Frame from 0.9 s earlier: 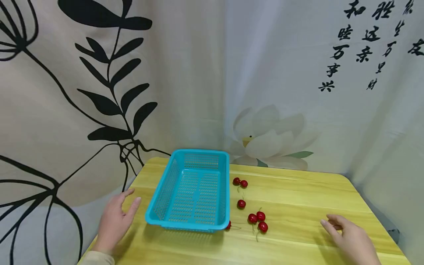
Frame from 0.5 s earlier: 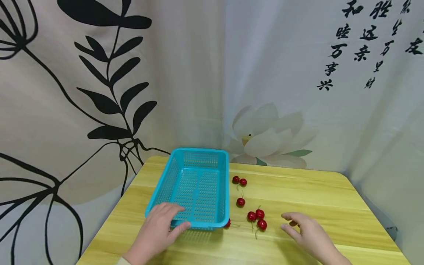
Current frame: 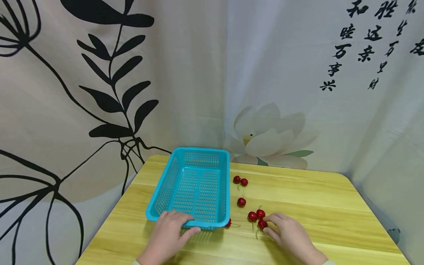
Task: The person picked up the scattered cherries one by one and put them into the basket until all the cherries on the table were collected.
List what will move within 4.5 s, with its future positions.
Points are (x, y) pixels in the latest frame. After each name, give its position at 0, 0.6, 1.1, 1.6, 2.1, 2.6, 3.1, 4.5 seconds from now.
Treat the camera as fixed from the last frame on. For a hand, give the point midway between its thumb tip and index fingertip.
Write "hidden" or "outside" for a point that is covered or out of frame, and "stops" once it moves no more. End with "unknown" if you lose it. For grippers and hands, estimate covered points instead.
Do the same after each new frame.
red cherry: (262, 225) (263, 227) (265, 227) (265, 228) (266, 221) (258, 215) (244, 205) (206, 212)
right hand: (261, 225) (257, 228) (258, 228) (258, 228) (259, 221) (250, 216) (236, 205) (200, 213)

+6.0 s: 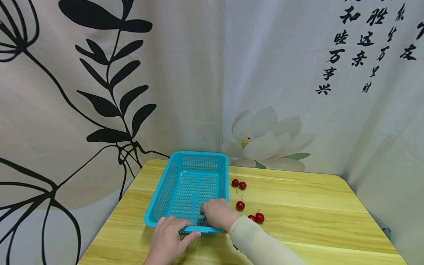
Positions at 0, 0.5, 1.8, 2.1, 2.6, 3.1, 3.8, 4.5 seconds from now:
right hand: (200, 219) (198, 215) (228, 224) (223, 226) (220, 224) stops

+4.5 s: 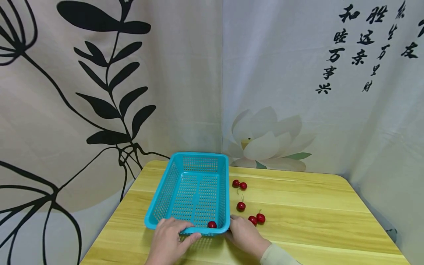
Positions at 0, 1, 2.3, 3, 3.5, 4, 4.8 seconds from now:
red cherry: hidden (243, 197) (206, 195) hidden hidden (202, 214) (203, 212)
right hand: (219, 226) (235, 196) (197, 196) (200, 211) (203, 212) (204, 213) (245, 190)

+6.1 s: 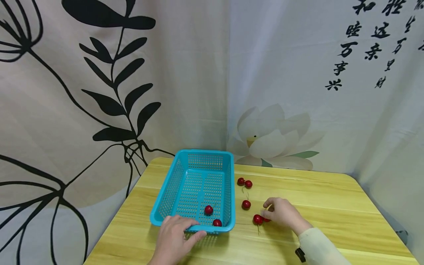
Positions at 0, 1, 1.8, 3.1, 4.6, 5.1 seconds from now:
red cherry: (266, 217) (266, 216) (259, 196) (210, 211) hidden (211, 220)
right hand: (260, 212) (259, 219) (252, 196) (203, 214) (203, 219) (199, 210)

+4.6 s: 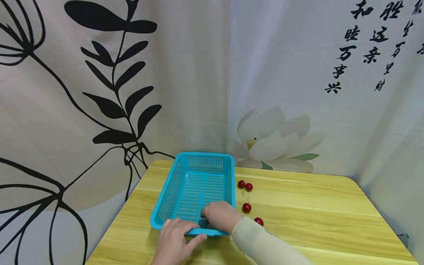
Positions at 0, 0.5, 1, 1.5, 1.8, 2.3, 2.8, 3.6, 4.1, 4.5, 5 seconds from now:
red cherry: (259, 222) (259, 222) (259, 222) (259, 222) (259, 223) (258, 220) (258, 221) (261, 224) (262, 225) (261, 213) (252, 206)
right hand: (202, 222) (198, 213) (238, 192) (254, 214) (256, 226) (255, 229) (254, 232) (255, 232) (255, 227) (253, 216) (245, 205)

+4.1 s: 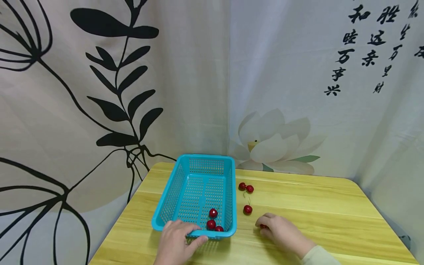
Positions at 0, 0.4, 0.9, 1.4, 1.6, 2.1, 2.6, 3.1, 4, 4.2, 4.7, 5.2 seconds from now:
red cherry: (263, 227) (262, 215) (253, 207) (231, 198) (225, 195) (211, 200) (203, 207) (200, 213) (199, 221) stops
right hand: (256, 229) (254, 217) (246, 206) (225, 199) (219, 197) (203, 202) (195, 208) (193, 214) (196, 221) stops

